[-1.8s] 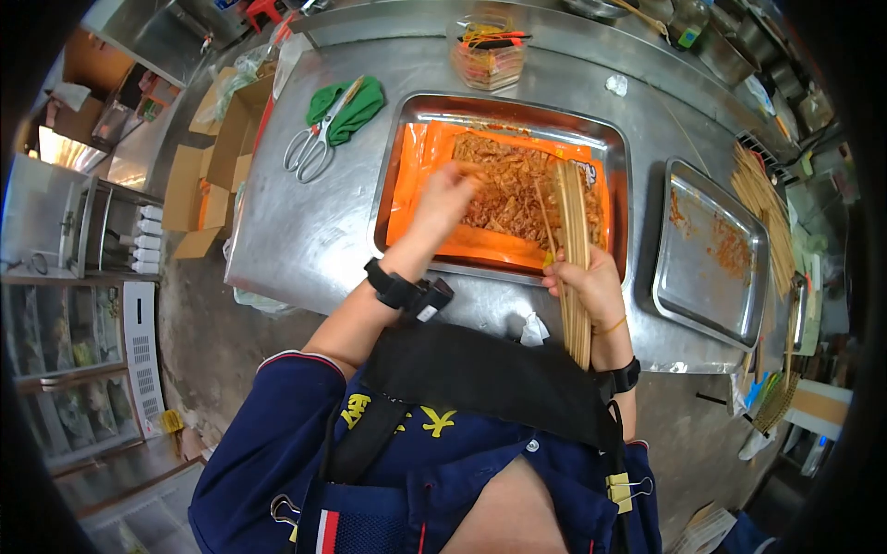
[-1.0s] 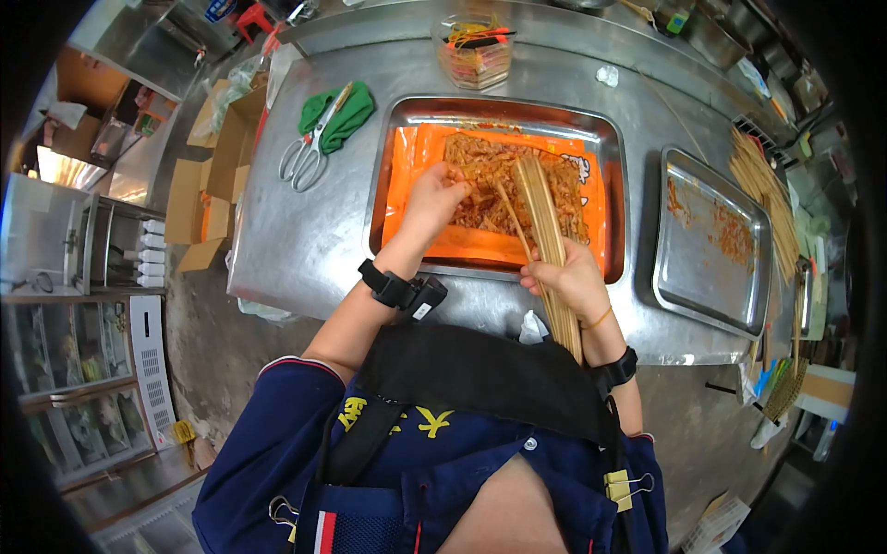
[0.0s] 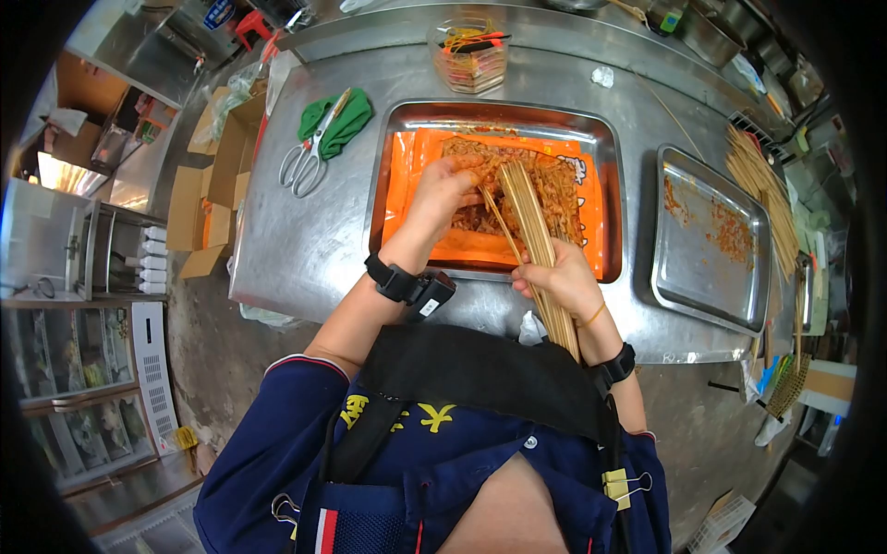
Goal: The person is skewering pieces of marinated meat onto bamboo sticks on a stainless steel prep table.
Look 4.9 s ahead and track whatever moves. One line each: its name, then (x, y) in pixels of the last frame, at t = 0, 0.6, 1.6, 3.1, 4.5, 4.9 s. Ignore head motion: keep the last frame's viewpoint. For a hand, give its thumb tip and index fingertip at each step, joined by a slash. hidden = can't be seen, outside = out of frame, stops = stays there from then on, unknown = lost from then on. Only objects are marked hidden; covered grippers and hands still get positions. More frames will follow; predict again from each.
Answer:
marinated meat piece: (477, 170) (471, 170) (474, 180) (493, 204) (491, 189) (491, 190)
left hand: (479, 170)/(485, 160) (470, 175)/(484, 168) (464, 170)/(479, 168) (488, 196)/(494, 191) (477, 176)/(490, 175) (484, 177)/(492, 168)

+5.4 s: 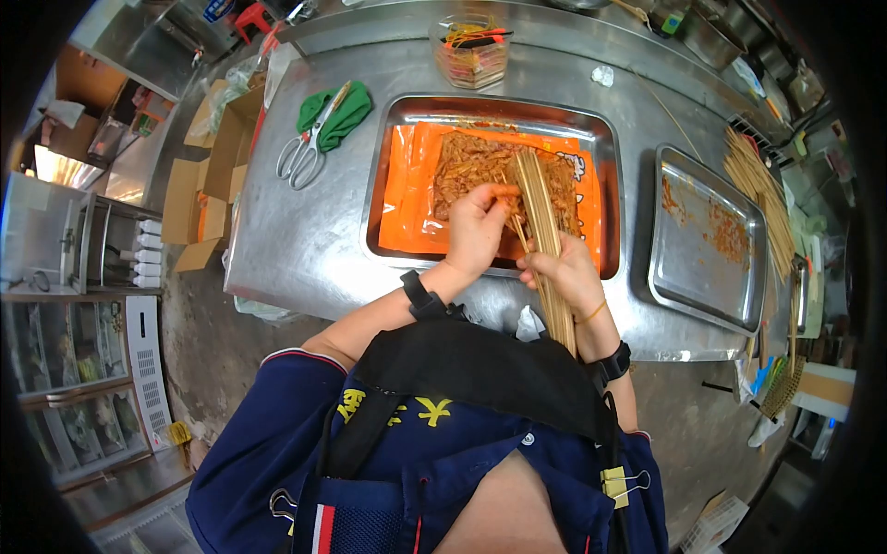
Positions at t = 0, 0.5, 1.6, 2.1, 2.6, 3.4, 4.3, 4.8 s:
single bamboo skewer: (520, 233) (523, 236) hidden (516, 218) stops
left hand: (507, 200)/(516, 191) (503, 194)/(509, 183) (514, 184)/(518, 194) (505, 189)/(507, 197) (507, 193)/(511, 195) (427, 183)/(428, 175) (446, 195)/(428, 201) (441, 203)/(440, 201)

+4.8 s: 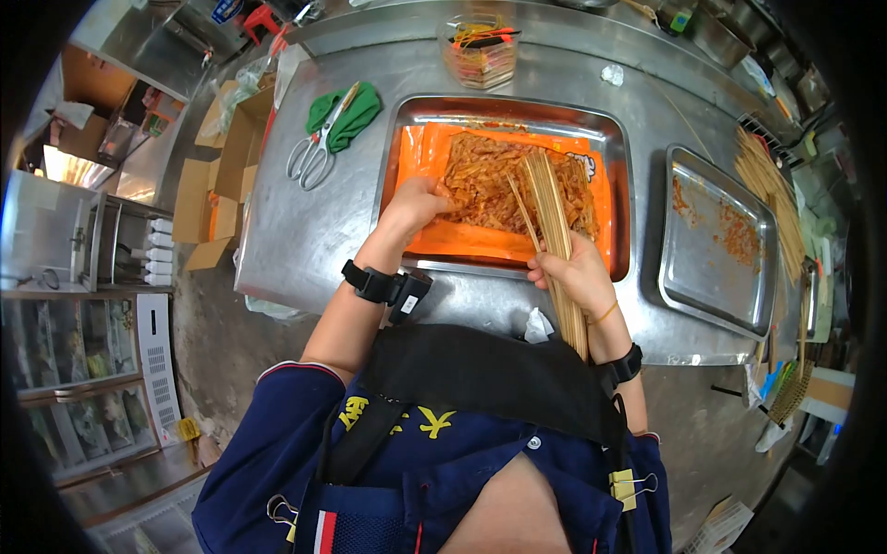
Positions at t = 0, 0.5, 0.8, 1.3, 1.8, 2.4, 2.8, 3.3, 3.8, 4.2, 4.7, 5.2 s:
single bamboo skewer: (524, 215) (526, 217) (526, 220) (520, 219) (520, 220) (525, 224) (524, 224) (526, 225) (527, 226) (538, 236) (537, 240) (532, 230)
marinated meat piece: hidden hidden (472, 186) (497, 168) (505, 174) (512, 187) (508, 180) (512, 185) (512, 186) (531, 210) hidden hidden
left hand: (450, 204)/(449, 202) (456, 213)/(448, 206) (467, 187)/(472, 177) (489, 153)/(497, 155) (503, 169)/(509, 166) (509, 177)/(516, 177) (499, 161)/(499, 163) (499, 169)/(509, 171) (505, 175)/(514, 166) (526, 207)/(535, 197) (514, 187)/(513, 178) (531, 179)/(534, 181)

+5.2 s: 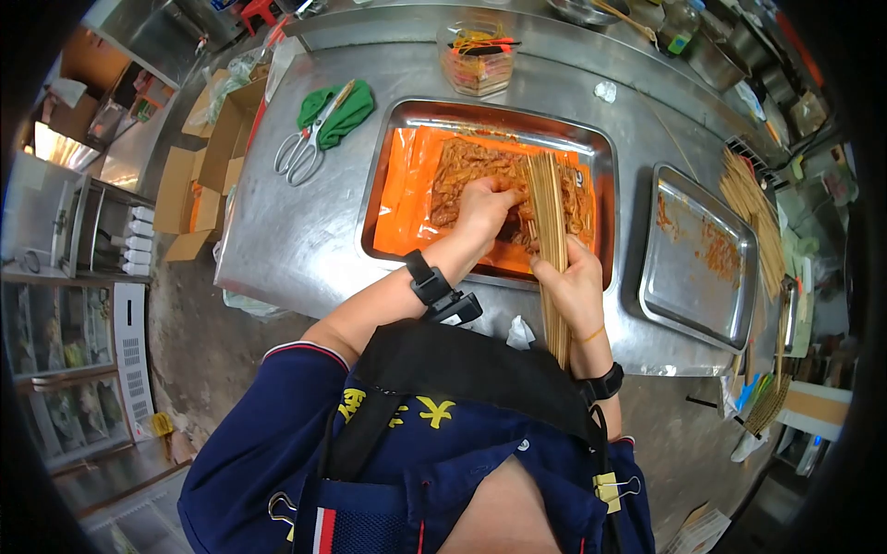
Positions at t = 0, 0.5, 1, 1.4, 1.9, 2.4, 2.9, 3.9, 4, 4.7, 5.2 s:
single bamboo skewer: (520, 238) (516, 228) (512, 217) (512, 226) (518, 226) (510, 227) (521, 218) (522, 219) (522, 221) (513, 221) (512, 221)
marinated meat piece: hidden hidden hidden hidden hidden hidden hidden (477, 192) (470, 179) (484, 171) (489, 170)
left hand: (521, 189)/(524, 191) (504, 175)/(507, 180) (503, 194)/(506, 206) (505, 201)/(510, 203) (510, 206)/(522, 207) (506, 206)/(506, 216) (501, 196)/(507, 198) (480, 205)/(476, 204) (473, 186)/(474, 188) (483, 168)/(486, 161) (487, 165)/(491, 161)
right hand: (538, 260)/(542, 248) (531, 252)/(523, 241) (529, 250)/(525, 243) (522, 253)/(523, 247) (530, 250)/(528, 243) (522, 258)/(521, 250) (535, 249)/(535, 245) (535, 253)/(535, 250) stops

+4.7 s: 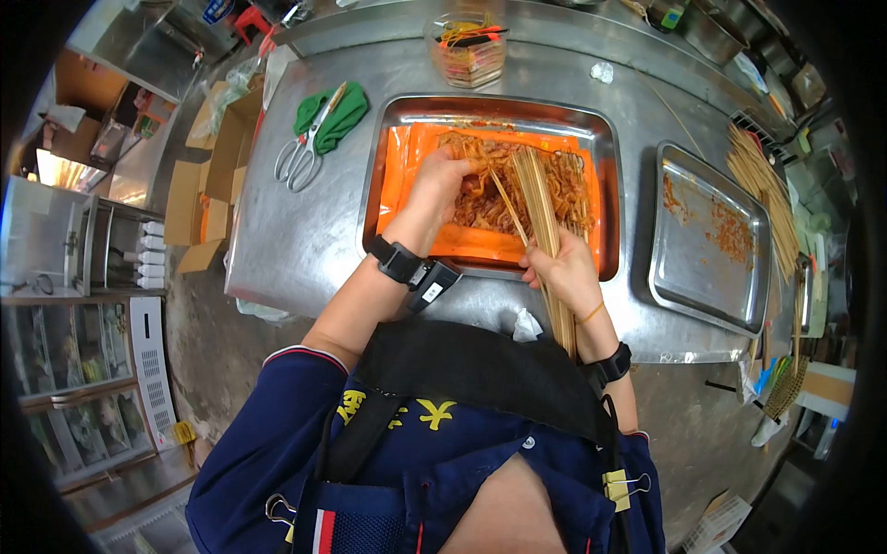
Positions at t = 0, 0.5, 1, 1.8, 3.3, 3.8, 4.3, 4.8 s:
single bamboo skewer: (511, 212) (511, 212) (514, 217) (514, 218) (525, 237) (527, 238) (524, 228) (521, 218)
marinated meat piece: (480, 163) (483, 161) (500, 171) (494, 176) (514, 205) hidden hidden hidden
left hand: (477, 160)/(481, 153) (480, 157)/(485, 153) (497, 177)/(503, 171) (487, 158)/(489, 157) (511, 195)/(511, 188) (512, 185)/(503, 168) (505, 176)/(505, 176) (508, 192)/(513, 199)

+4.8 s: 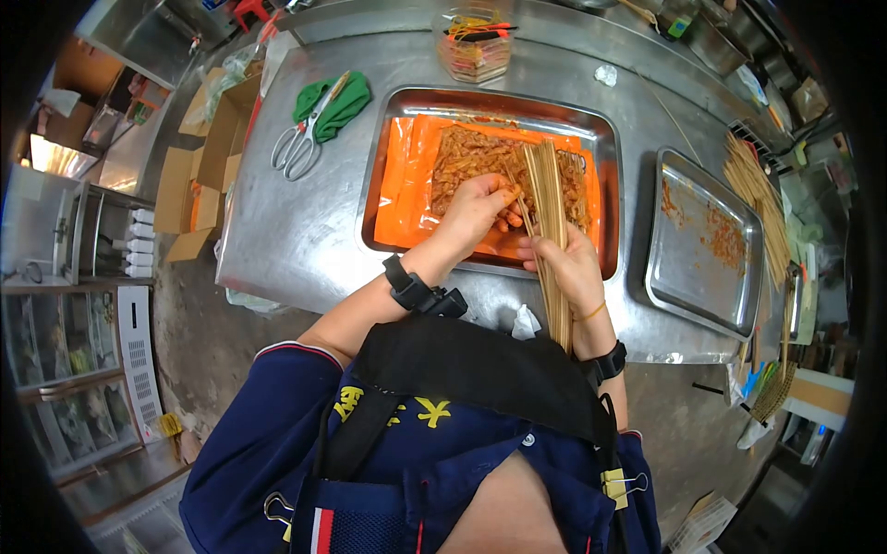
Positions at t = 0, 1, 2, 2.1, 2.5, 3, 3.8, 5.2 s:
bundle of bamboo skewers: (553, 245) (552, 246) (580, 245) (583, 247) (571, 246) (555, 247) (546, 246) (547, 246)
single bamboo skewer: (525, 215) (526, 220) (554, 199) (558, 201) (542, 200) (523, 206) (511, 209) (518, 222)
marinated meat piece: hidden hidden hidden hidden hidden (464, 171) (472, 171) (505, 194)
left hand: (514, 189)/(517, 196) (518, 209)/(521, 216) (490, 165)/(493, 169) (478, 165)/(480, 167) (499, 208)/(490, 198) (459, 185)/(454, 172) (467, 165)/(469, 173) (505, 183)/(507, 186)
right hand: (537, 237)/(532, 229) (536, 235)/(534, 232) (561, 236)/(562, 232) (565, 236)/(565, 232) (552, 238)/(554, 234) (536, 245)/(537, 240) (528, 248)/(530, 244) (529, 245)/(529, 243)

